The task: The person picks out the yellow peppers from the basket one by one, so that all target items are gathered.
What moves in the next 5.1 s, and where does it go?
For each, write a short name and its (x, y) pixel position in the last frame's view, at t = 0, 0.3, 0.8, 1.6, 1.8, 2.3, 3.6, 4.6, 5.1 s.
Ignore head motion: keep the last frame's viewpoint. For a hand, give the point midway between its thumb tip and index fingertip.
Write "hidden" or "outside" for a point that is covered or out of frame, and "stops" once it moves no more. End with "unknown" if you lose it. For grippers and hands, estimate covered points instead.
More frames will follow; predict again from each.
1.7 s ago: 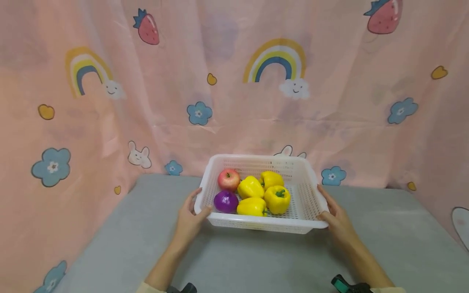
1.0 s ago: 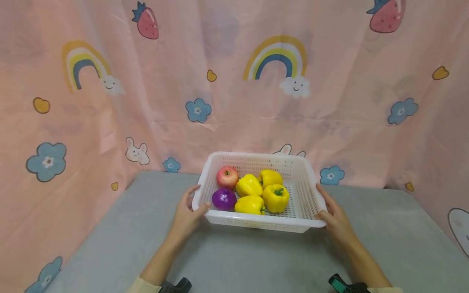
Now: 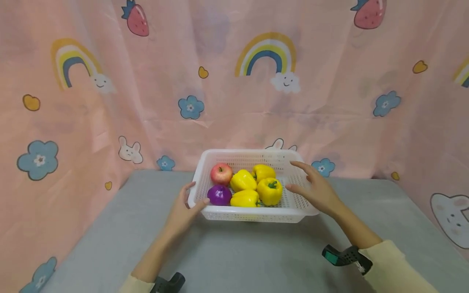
yellow bell pepper: (270, 191) (270, 191) (270, 191) (269, 192) (269, 192) (269, 192) (306, 174) (331, 164) (333, 166)
left hand: (209, 189) (207, 176) (209, 175) (205, 175) stops
right hand: (294, 173) (279, 168) (272, 174) (268, 183) (268, 184) (269, 184) (307, 167) (333, 157) (336, 160)

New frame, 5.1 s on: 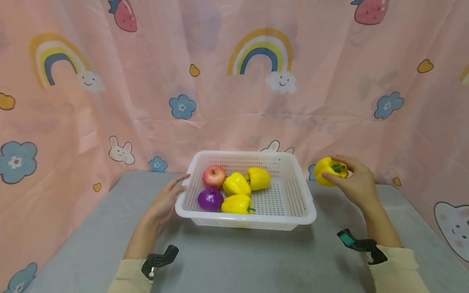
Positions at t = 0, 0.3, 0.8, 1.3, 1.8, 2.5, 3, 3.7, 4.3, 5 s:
yellow bell pepper: (330, 172) (330, 175) (328, 181) (327, 185) stops
right hand: (333, 165) (332, 168) (331, 175) (330, 178) (327, 178) (328, 177) (330, 169) (310, 157) (273, 161) (246, 179)

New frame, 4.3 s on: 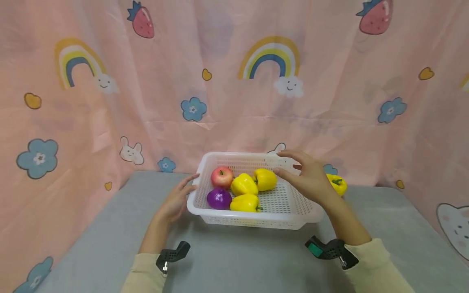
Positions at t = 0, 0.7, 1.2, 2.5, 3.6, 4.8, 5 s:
yellow bell pepper: (245, 203) (245, 203) (245, 203) (251, 200) (253, 195) (274, 179) (282, 179)
right hand: (282, 162) (255, 179) (248, 185) (257, 197) (257, 186) (279, 177) (288, 177)

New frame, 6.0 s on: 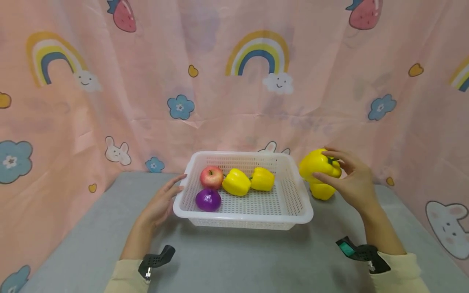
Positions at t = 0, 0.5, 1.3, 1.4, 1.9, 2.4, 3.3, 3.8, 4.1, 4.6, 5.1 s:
yellow bell pepper: (319, 166) (335, 164) (352, 167) (353, 169) (354, 178) (350, 186) stops
right hand: (324, 163) (337, 160) (354, 162) (355, 163) (356, 169) (351, 178) (348, 180) (350, 177) (351, 172) (334, 162) (298, 153)

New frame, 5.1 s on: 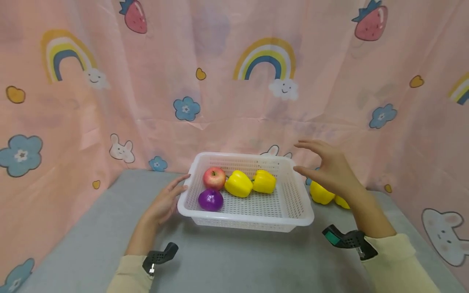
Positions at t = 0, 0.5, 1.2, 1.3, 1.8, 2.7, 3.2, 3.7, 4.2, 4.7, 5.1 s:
yellow bell pepper: (264, 181) (264, 181) (264, 181) (264, 181) (264, 182) (266, 181) (271, 173) (285, 170) (313, 172) (331, 182) (341, 187)
right hand: (301, 158) (273, 162) (261, 169) (261, 172) (260, 178) (266, 176) (273, 168) (291, 166) (325, 170) (345, 184) (354, 186)

